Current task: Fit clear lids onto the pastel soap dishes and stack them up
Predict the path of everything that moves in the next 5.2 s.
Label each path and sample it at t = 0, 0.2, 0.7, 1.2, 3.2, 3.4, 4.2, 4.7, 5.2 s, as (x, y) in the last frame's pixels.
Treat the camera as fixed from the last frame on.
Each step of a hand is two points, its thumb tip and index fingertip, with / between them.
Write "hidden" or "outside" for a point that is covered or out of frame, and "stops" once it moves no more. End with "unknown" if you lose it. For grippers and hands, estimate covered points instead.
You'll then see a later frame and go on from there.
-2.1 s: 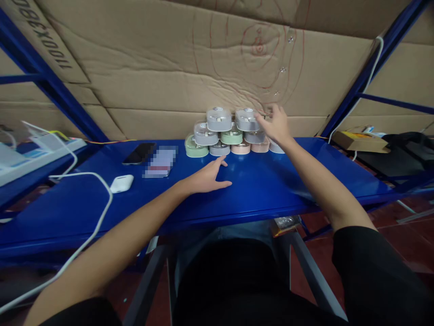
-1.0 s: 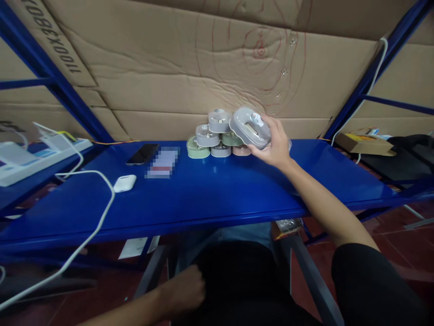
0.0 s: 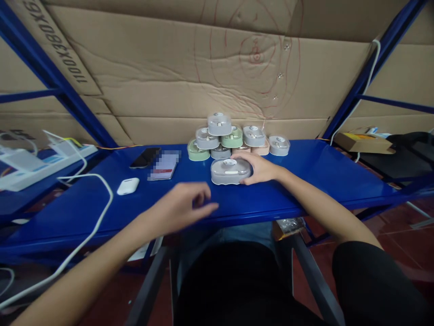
gray soap dish: (230, 173) (232, 175) (230, 177) (231, 174) (234, 180) (234, 181) (232, 180) (316, 165) (293, 144)
clear oval lid: (230, 167) (233, 168) (255, 151) (255, 161) hidden (255, 160) (232, 173) (316, 160) (293, 138)
left hand: (213, 208)/(205, 203) (225, 189)/(223, 159) (225, 193)/(226, 161) (228, 189)/(232, 178) (226, 194)/(231, 167) (227, 196)/(229, 164) (230, 197)/(226, 163) (230, 190)/(226, 164) (228, 191)/(226, 166)
right hand: (241, 184)/(228, 160) (243, 189)/(228, 163) (247, 163)/(244, 150) (255, 176)/(249, 159) unknown

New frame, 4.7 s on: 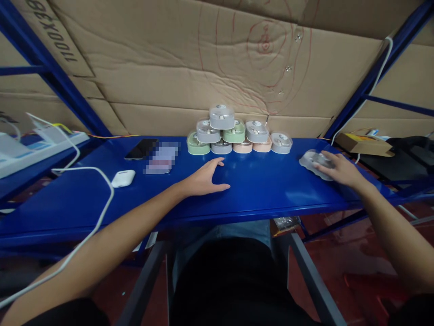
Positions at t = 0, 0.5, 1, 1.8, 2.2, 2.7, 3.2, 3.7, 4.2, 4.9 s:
gray soap dish: (316, 165) (295, 142) hidden hidden (298, 143) stops
clear oval lid: (317, 159) (295, 137) hidden hidden (298, 137) stops
gray soap dish: (256, 132) (256, 132) (256, 132) (253, 138) (229, 175) (232, 175) (217, 154) (211, 160) (233, 175) (235, 176)
clear oval lid: (256, 125) (256, 125) (256, 125) (255, 131) (230, 169) (265, 146) (257, 156) (258, 159) (258, 159) (242, 160)
left hand: (230, 186)/(226, 160) (229, 187)/(227, 161) (229, 187)/(227, 162) (228, 179)/(224, 154) (229, 190)/(227, 155) (230, 190)/(235, 176) (215, 160)/(213, 163) (215, 169)/(207, 167) (230, 191)/(229, 179) (233, 191)/(228, 155)
right hand: (314, 165)/(319, 154) (296, 133)/(301, 136) (272, 130)/(279, 118) (266, 138)/(261, 120) (237, 193)/(221, 162) (257, 156)/(255, 148) (256, 166)/(255, 154) (259, 174)/(252, 154) (259, 174)/(252, 155) (241, 177)/(232, 148)

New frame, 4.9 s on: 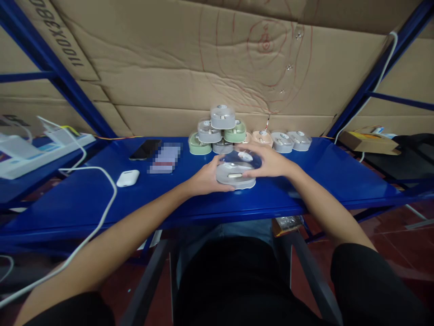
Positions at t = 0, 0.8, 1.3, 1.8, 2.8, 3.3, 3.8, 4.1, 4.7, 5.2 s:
gray soap dish: (236, 176) (261, 180) (335, 156) (314, 141) stops
clear oval lid: (242, 159) (262, 174) (337, 151) (314, 136) stops
peach soap dish: (262, 139) (262, 139) (262, 139) (262, 139) (270, 166) (233, 180) (238, 176) (226, 157) (215, 161) (237, 176)
clear oval lid: (262, 135) (262, 135) (262, 135) (262, 135) (270, 158) (234, 174) (263, 160) stops
left hand: (235, 190)/(229, 155) (231, 187)/(225, 157) (230, 186)/(226, 159) (230, 187)/(227, 159) (231, 189)/(228, 160) (230, 196)/(232, 159) (231, 193)/(238, 178) (222, 170)/(221, 164) (215, 171)/(210, 164) (230, 194)/(233, 173)
right hand: (242, 176)/(233, 147) (262, 192)/(255, 164) (331, 151)/(341, 145) (319, 137)/(323, 137) (257, 164)/(265, 151) (232, 195)/(223, 164) (258, 170)/(259, 155) stops

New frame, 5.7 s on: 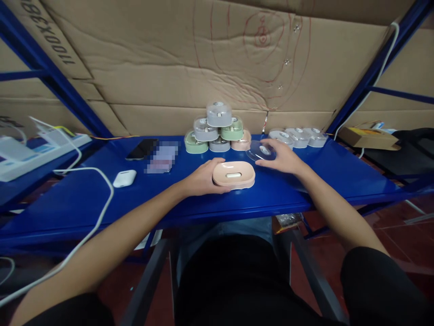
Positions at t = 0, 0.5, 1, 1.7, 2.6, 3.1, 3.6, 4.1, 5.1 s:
peach soap dish: (234, 175) (232, 176) (265, 158) (262, 145) (257, 138) stops
clear oval lid: (261, 151) (234, 170) (266, 151) (263, 139) (258, 132) stops
gray soap dish: (219, 116) (219, 116) (219, 116) (219, 116) (219, 116) (219, 116) (217, 116) (238, 164) (235, 168)
clear oval lid: (219, 108) (219, 108) (219, 108) (219, 108) (219, 108) (219, 108) (217, 108) (238, 157) (235, 162)
left hand: (231, 190)/(228, 161) (232, 192)/(228, 162) (229, 182)/(227, 164) (229, 182)/(228, 165) (228, 182)/(227, 165) (228, 182)/(227, 165) (228, 179)/(227, 163) (220, 166)/(222, 148) (229, 180)/(225, 148)
right hand: (254, 165)/(254, 145) (229, 188)/(222, 165) (261, 161)/(274, 144) (260, 151)/(263, 137) (255, 137)/(264, 129) (221, 125)/(233, 106) (211, 119)/(220, 106) (245, 173)/(235, 150) (236, 179)/(228, 152)

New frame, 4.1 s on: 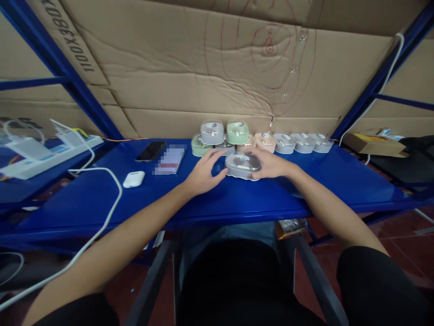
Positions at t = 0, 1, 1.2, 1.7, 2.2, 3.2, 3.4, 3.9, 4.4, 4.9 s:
gray soap dish: (243, 168) (240, 171) (236, 175) (235, 170) (216, 159) (239, 176) (238, 176) (235, 175) stops
clear oval lid: (243, 160) (240, 166) (240, 158) (256, 150) (256, 160) (258, 154) (250, 155) (237, 169) stops
left hand: (225, 169)/(227, 151) (234, 184)/(230, 152) (233, 189)/(227, 151) (231, 180)/(233, 172) (217, 168)/(212, 164) (234, 190)/(231, 161) (234, 191)/(228, 157) (233, 190)/(227, 160) stops
right hand: (249, 177)/(239, 154) (241, 183)/(233, 156) (241, 174)/(237, 151) (249, 158)/(252, 148) (256, 173)/(252, 155) (253, 165)/(255, 150) (246, 171)/(241, 149) (235, 185)/(228, 161) stops

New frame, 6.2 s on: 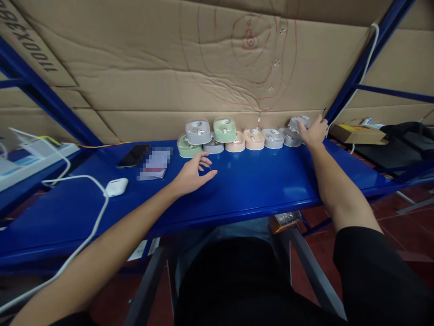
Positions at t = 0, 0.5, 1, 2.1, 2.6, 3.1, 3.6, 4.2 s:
green soap dish: (224, 131) (220, 132) (224, 131) (224, 176) (210, 153) (204, 157) (227, 177) (229, 177)
clear oval lid: (224, 124) (223, 122) (225, 124) (247, 145) (248, 153) (245, 158) (246, 155) (235, 155)
left hand: (216, 171)/(211, 155) (217, 172)/(212, 158) (214, 166)/(206, 150) (223, 191)/(223, 164) (211, 163)/(209, 162) (209, 166)/(202, 162) (227, 189)/(224, 171) (228, 194)/(219, 155)
right hand: (300, 122)/(318, 115) (222, 144)/(217, 121) (232, 143)/(225, 122) (240, 156)/(236, 145) (243, 160)/(243, 150) (246, 171)/(242, 153) (246, 168)/(243, 152) (237, 170)/(229, 146)

